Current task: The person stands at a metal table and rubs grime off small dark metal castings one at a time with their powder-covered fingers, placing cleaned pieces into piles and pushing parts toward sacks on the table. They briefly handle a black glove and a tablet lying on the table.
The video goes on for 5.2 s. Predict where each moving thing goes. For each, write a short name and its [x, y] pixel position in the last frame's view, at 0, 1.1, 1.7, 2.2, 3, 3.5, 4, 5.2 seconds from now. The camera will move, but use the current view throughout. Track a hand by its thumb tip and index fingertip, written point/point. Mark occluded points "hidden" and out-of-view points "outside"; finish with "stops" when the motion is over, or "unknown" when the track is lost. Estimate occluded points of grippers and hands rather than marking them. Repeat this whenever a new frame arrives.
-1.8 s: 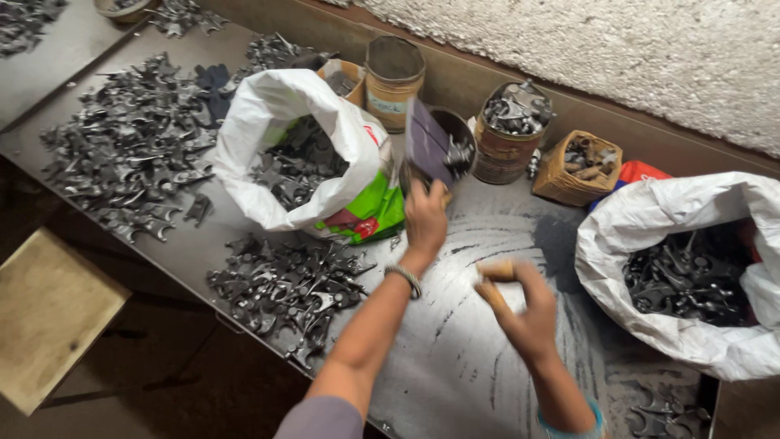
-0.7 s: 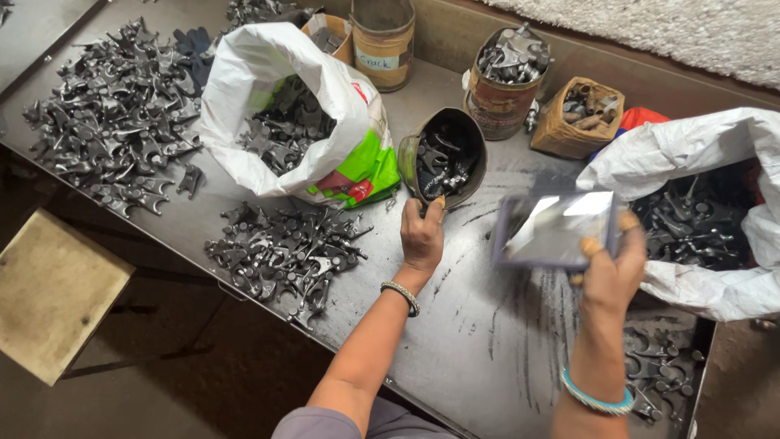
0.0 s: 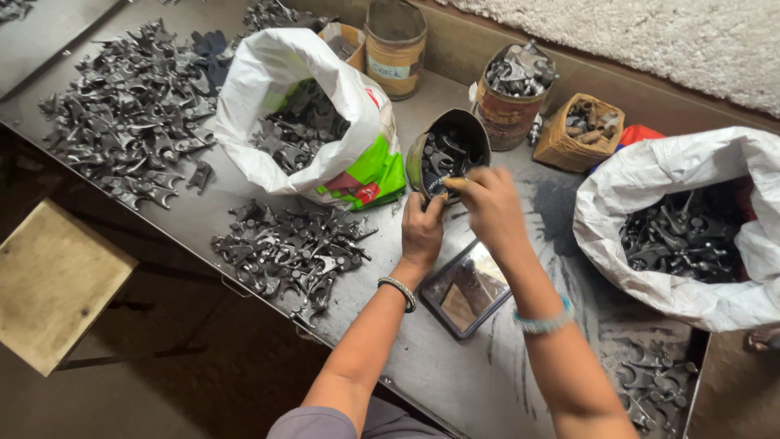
small tablet in purple case: [469, 288] [469, 281] [456, 113] [461, 94] [442, 86] [452, 50] hidden [454, 39]
brown can labelled Dent: [451, 152] [459, 175] [459, 175] [459, 175] [453, 134] [451, 79] [448, 90] [448, 90]
black glove: [441, 165] [559, 114] [476, 344] [466, 341] [489, 342] [421, 328] [432, 304] [425, 225]
left hand: [438, 207]/[442, 197] [485, 324]/[478, 263] [421, 138]/[415, 100] [437, 108]/[431, 73] [453, 129]/[400, 143] [445, 85]/[421, 78] [357, 271]/[364, 229] [330, 226]/[326, 212]
right hand: [462, 199]/[452, 184] [619, 104]/[616, 102] [541, 363]/[530, 345] [521, 379]/[503, 356] [512, 348]/[502, 316] [417, 375]/[418, 316] [432, 321]/[431, 293] [429, 244]/[410, 225]

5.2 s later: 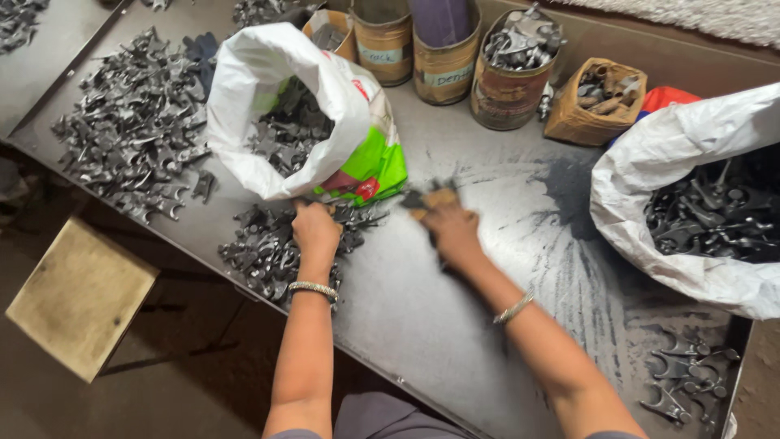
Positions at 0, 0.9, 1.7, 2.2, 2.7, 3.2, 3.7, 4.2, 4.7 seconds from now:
black glove: [433, 213] [536, 196] [598, 397] [605, 347] [670, 305] [591, 343] [514, 381] [540, 194] [518, 172]
white woven sack of castings: [701, 201] [701, 201] [701, 201] [772, 206] outside [776, 186] [771, 193] [760, 197] [760, 197]
left hand: [335, 223]/[330, 209] [415, 227]/[398, 198] [585, 217]/[581, 212] [638, 242]/[663, 238] [667, 206]/[688, 208] [676, 212]/[696, 211] [687, 231]/[649, 241] [478, 213]/[489, 207] [418, 249]/[427, 240]
right hand: [438, 233]/[417, 215] [534, 198]/[523, 178] [605, 402]/[605, 368] [601, 357]/[619, 325] [668, 304]/[691, 279] [571, 240]/[576, 217] [539, 423]/[516, 406] [561, 228]/[538, 212] [522, 192]/[509, 180]

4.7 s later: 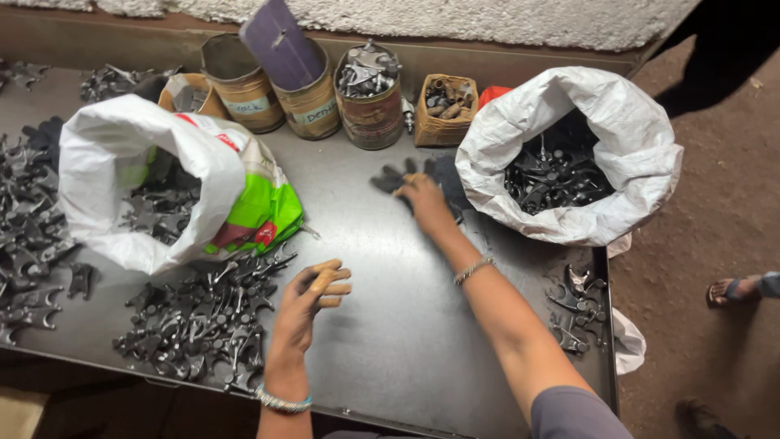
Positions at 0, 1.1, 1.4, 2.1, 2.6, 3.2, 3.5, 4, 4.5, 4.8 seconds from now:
black glove: [402, 182] [429, 196] [414, 171] [410, 206] [403, 234] [276, 53] [298, 23] [306, 58] stops
left hand: [326, 277]/[336, 265] [433, 267]/[412, 242] [403, 263]/[389, 242] [398, 259]/[389, 235] [413, 233]/[380, 210] [298, 82]/[277, 67] [327, 45]/[295, 28] [340, 71]/[301, 50] [428, 318]/[418, 306] [413, 341]/[395, 314]
right hand: [412, 198]/[397, 191] [434, 204]/[434, 208] [430, 177]/[420, 173] [427, 199]/[411, 186] [412, 223]/[406, 198] [498, 324]/[494, 308] [476, 328]/[474, 318] [472, 330]/[467, 320] [451, 320]/[450, 306] [508, 301]/[505, 287]

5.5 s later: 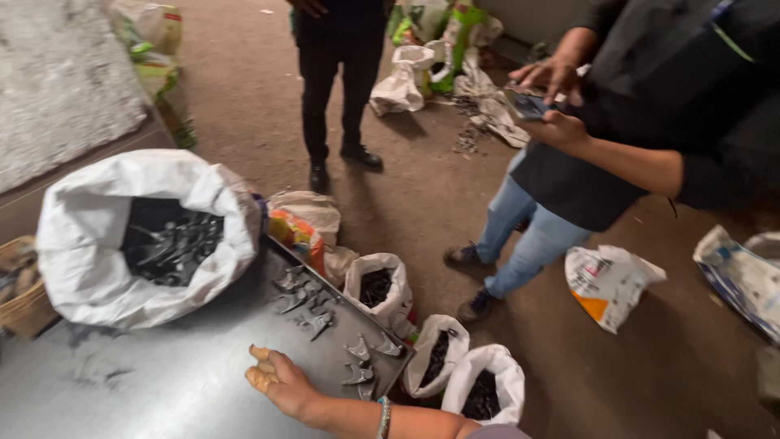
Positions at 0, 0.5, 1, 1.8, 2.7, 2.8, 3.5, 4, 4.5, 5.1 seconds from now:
small forked metal casting: hidden hidden hidden [331, 318] [306, 353] [283, 356] [272, 410] [282, 417] [276, 410] [278, 410]
left hand: [268, 409]/[236, 412] outside/[275, 422] [326, 434]/[282, 416] [328, 433]/[286, 415] [293, 421]/[254, 407] [273, 408]/[234, 398] [251, 433]/[247, 415] [266, 433]/[260, 423] stops
right hand: [252, 374]/[256, 354] [260, 385]/[257, 367] [279, 307]/[275, 271] [332, 338]/[318, 311] [312, 365]/[300, 345] [295, 365]/[282, 351] [291, 408]/[276, 372] [301, 415]/[288, 395] [298, 414]/[283, 373] [290, 419]/[280, 377]

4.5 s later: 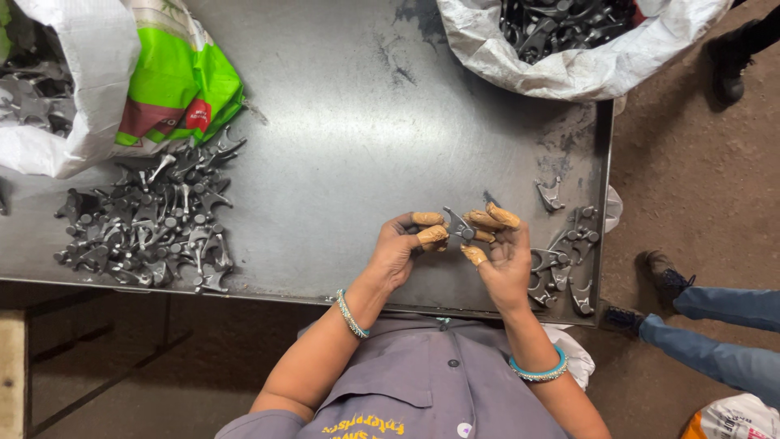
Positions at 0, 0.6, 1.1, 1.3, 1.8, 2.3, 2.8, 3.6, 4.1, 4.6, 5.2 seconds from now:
small forked metal casting: [459, 228] [461, 230] [473, 229] [477, 226] [470, 232] [468, 237] [480, 193] outside hidden hidden hidden
small forked metal casting: [550, 196] [550, 196] [550, 196] [550, 196] [550, 196] [550, 196] [550, 196] [543, 197] [531, 208] [506, 232] [495, 242]
left hand: [436, 230]/[438, 219] [439, 233]/[441, 219] [443, 214]/[453, 202] [450, 211]/[462, 200] [456, 220]/[460, 206] [455, 226]/[455, 218] [471, 173]/[466, 176] outside [560, 16]/outside [477, 225]/[483, 207] [474, 230]/[478, 216]
right hand: [470, 249]/[494, 213] [464, 248]/[490, 213] [471, 249]/[504, 218] [486, 241]/[508, 213] [495, 233]/[498, 216] [492, 221]/[471, 235] [514, 224]/[529, 221] [528, 209]/[555, 189] [522, 219]/[550, 203] [527, 241]/[516, 230] [483, 254]/[523, 231]

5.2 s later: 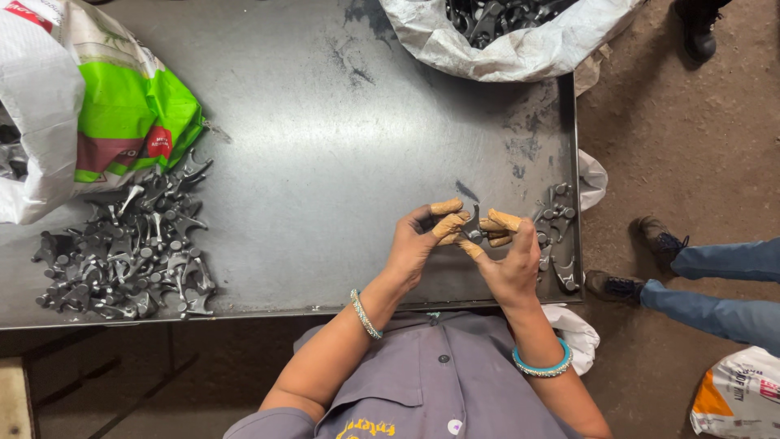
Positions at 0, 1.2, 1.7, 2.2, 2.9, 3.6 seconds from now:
small forked metal casting: [475, 229] [460, 219] [477, 232] [473, 42] hidden hidden
small forked metal casting: hidden hidden hidden hidden [533, 201] [484, 225]
left hand: [453, 220]/[457, 206] [444, 206]/[450, 192] [463, 220]/[462, 215] [496, 42]/[495, 30] [452, 217]/[452, 193] [464, 223]/[472, 211]
right hand: [466, 243]/[502, 215] [461, 237]/[488, 206] [492, 231]/[484, 225] [532, 200]/[556, 176] [524, 212]/[551, 190] [495, 234]/[499, 205]

